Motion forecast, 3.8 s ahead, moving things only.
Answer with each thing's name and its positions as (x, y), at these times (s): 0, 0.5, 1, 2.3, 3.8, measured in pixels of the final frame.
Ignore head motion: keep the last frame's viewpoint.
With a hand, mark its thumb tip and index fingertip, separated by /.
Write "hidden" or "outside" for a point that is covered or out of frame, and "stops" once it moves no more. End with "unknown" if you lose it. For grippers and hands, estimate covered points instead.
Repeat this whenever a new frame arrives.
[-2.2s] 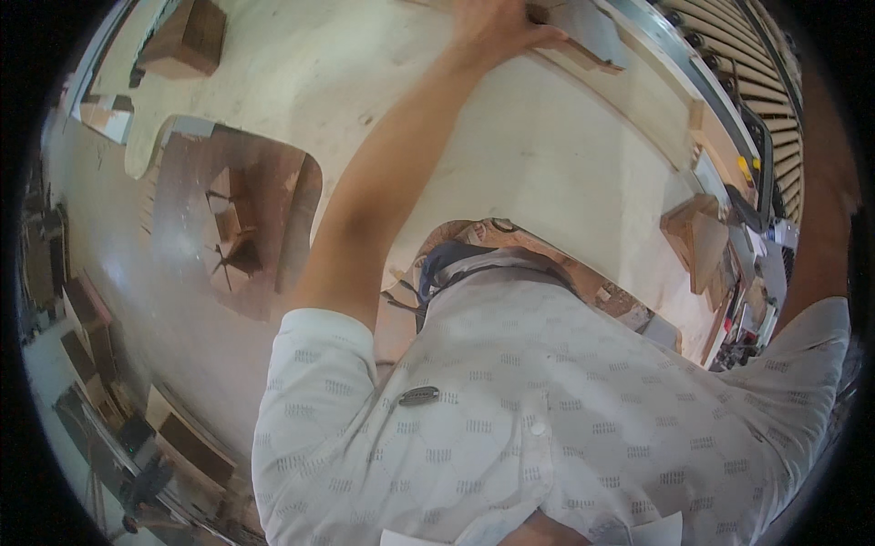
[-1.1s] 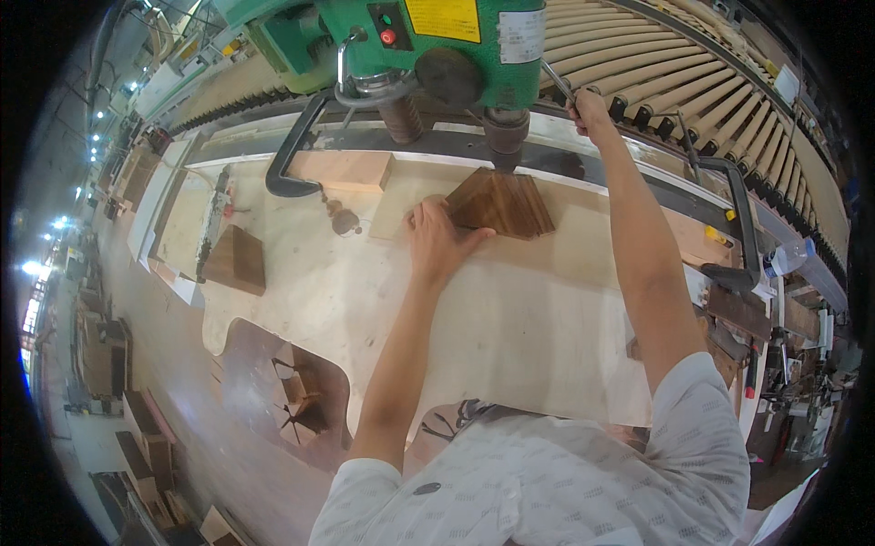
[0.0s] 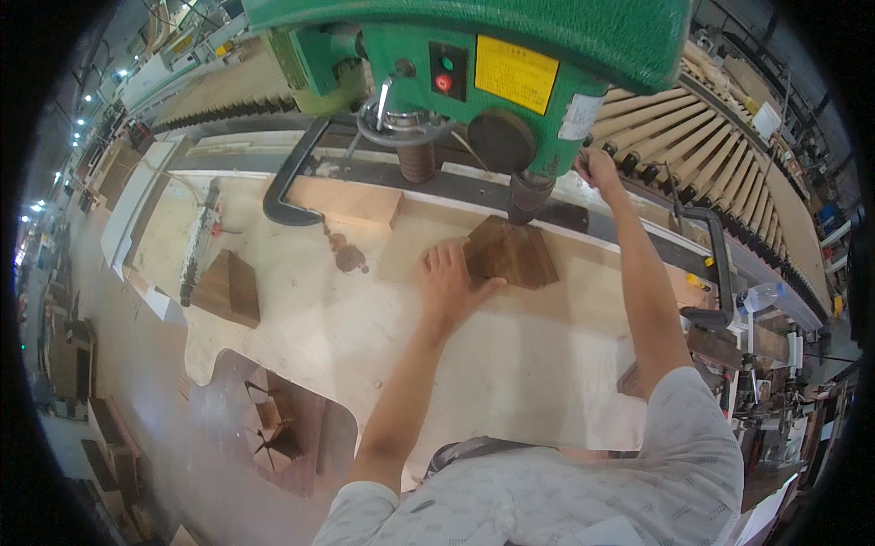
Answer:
triangular wooden block: (509, 254) (499, 260) (514, 280) (516, 256) (522, 267)
left hand: (502, 281)/(464, 241) (496, 290)/(460, 260) (522, 317)/(533, 279) (501, 282)/(488, 245) (522, 301)/(489, 243)
right hand: (581, 151)/(579, 170) (629, 19)/(631, 18) (623, 4)/(630, 10) (623, 4)/(625, 11) (599, 164)/(591, 172)

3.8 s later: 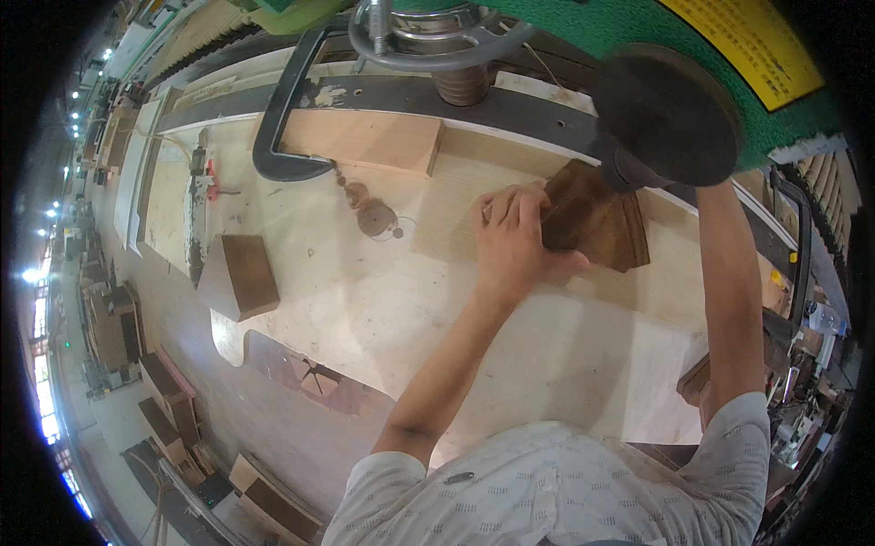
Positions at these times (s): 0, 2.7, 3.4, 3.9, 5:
left hand: (585, 263)/(546, 186) (575, 250)/(532, 204) (578, 252)/(539, 206) (579, 259)/(537, 211) (577, 251)/(531, 197)

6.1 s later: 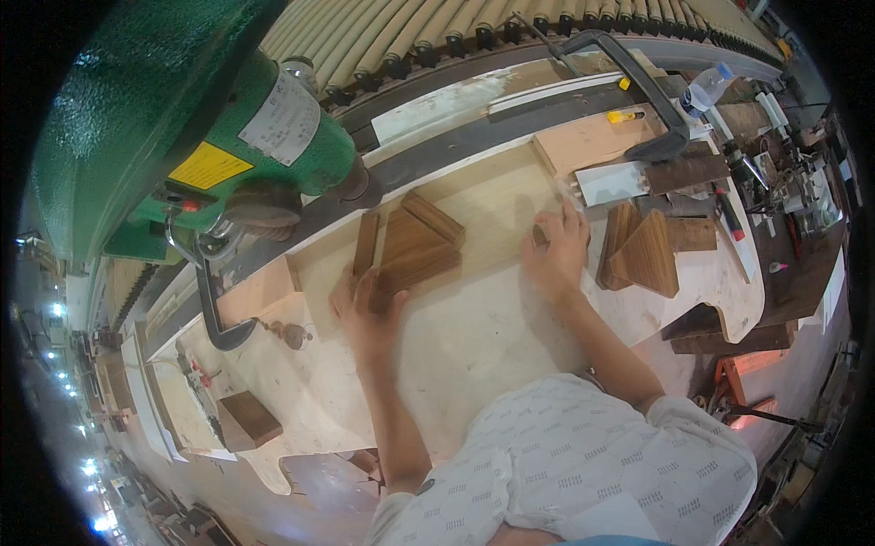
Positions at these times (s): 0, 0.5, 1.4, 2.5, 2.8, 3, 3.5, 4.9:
triangular wooden block: (412, 254) (411, 254) (411, 254) (422, 264) (411, 312) (346, 351) (240, 411) (233, 422)
triangular wooden block: (648, 254) (648, 254) (648, 254) (648, 254) (648, 254) (648, 254) (648, 254) (621, 237)
left hand: (403, 294)/(373, 269) (347, 294)/(314, 291) (356, 285)/(333, 290) (437, 300)/(392, 278) (403, 344)/(380, 323) (325, 386)/(321, 372) (225, 433)/(233, 431) (543, 365)/(521, 318)
right hand: (530, 240)/(540, 216) (533, 237)/(548, 216) (555, 226)/(560, 222) (482, 291)/(480, 275) (474, 319)/(473, 308) (464, 333)/(452, 317) (459, 329)/(450, 320) (606, 261)/(612, 197)

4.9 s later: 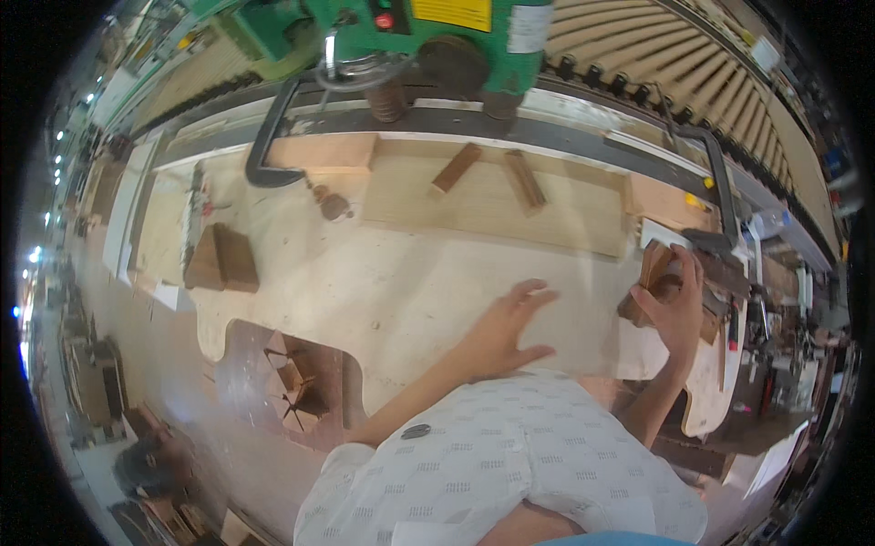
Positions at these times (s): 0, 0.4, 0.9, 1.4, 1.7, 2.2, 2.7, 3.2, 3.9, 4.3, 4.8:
triangular wooden block: (659, 277) (486, 220) (490, 181) (489, 181) (481, 180) (472, 177) (473, 183) (442, 165) (435, 192) (440, 172) (453, 165)
left hand: (548, 350)/(555, 297) (479, 251)/(471, 231) (494, 215)/(489, 185) (485, 212)/(475, 189) (487, 209)/(464, 187) (485, 214)/(470, 194) (479, 221)/(463, 200) (436, 200)/(414, 179) (455, 225)/(439, 228) (477, 199)/(471, 196) (450, 204)/(439, 187)
right hand: (637, 292)/(665, 246) (494, 228)/(518, 211) (626, 9)/(619, 14) outside outside (592, 66)/(584, 72) (529, 72)/(526, 78) (524, 55)/(520, 59) outside outside outside

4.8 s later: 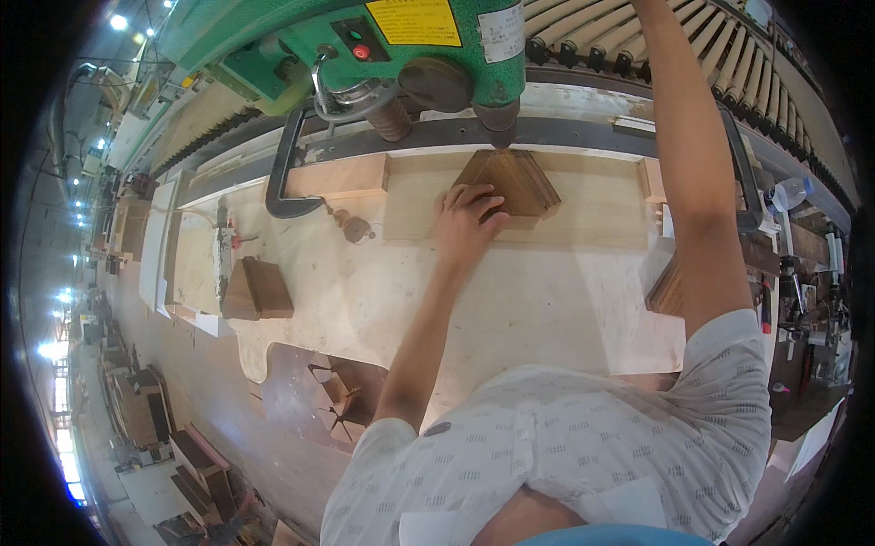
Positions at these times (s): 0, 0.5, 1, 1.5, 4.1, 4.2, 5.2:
drill press feed handle: hidden (568, 61) (584, 53) (600, 45) hidden hidden hidden
left hand: (506, 221)/(495, 205) (506, 217)/(446, 178) (509, 220)/(454, 181) (507, 216)/(483, 187) (510, 216)/(464, 168) stops
right hand: outside (583, 58)/(574, 67) (513, 63)/(515, 70) (634, 40)/(626, 55) unknown

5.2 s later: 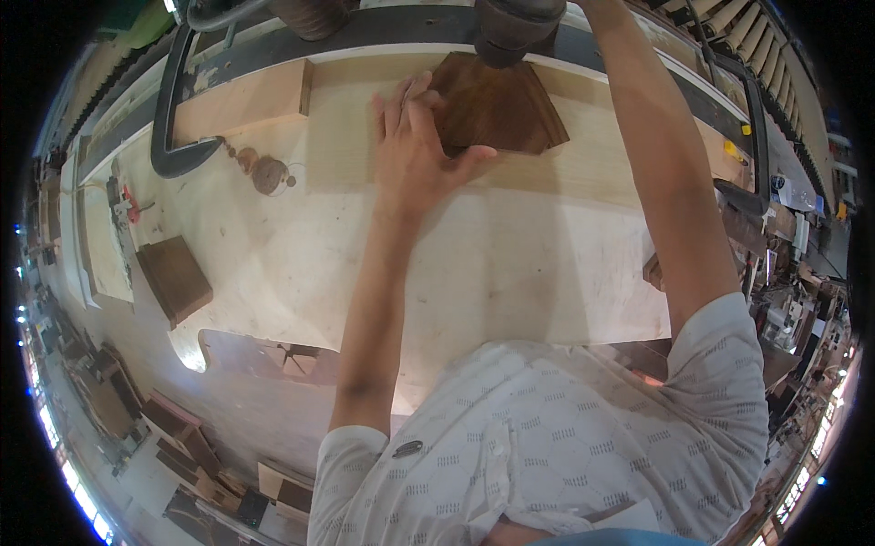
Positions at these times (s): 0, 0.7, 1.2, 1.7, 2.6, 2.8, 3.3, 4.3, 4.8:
triangular wooden block: (494, 108) (502, 108) (488, 106) (481, 109) (538, 186) (550, 184) (564, 204) (138, 306) (156, 263)
left hand: (495, 150)/(437, 77) (496, 148)/(479, 105) (490, 150)/(431, 81) (464, 168)/(428, 126) (477, 281)/(431, 231) (483, 307)/(437, 262) (495, 328)/(453, 282) (141, 349)/(138, 335) (127, 299)/(138, 281)

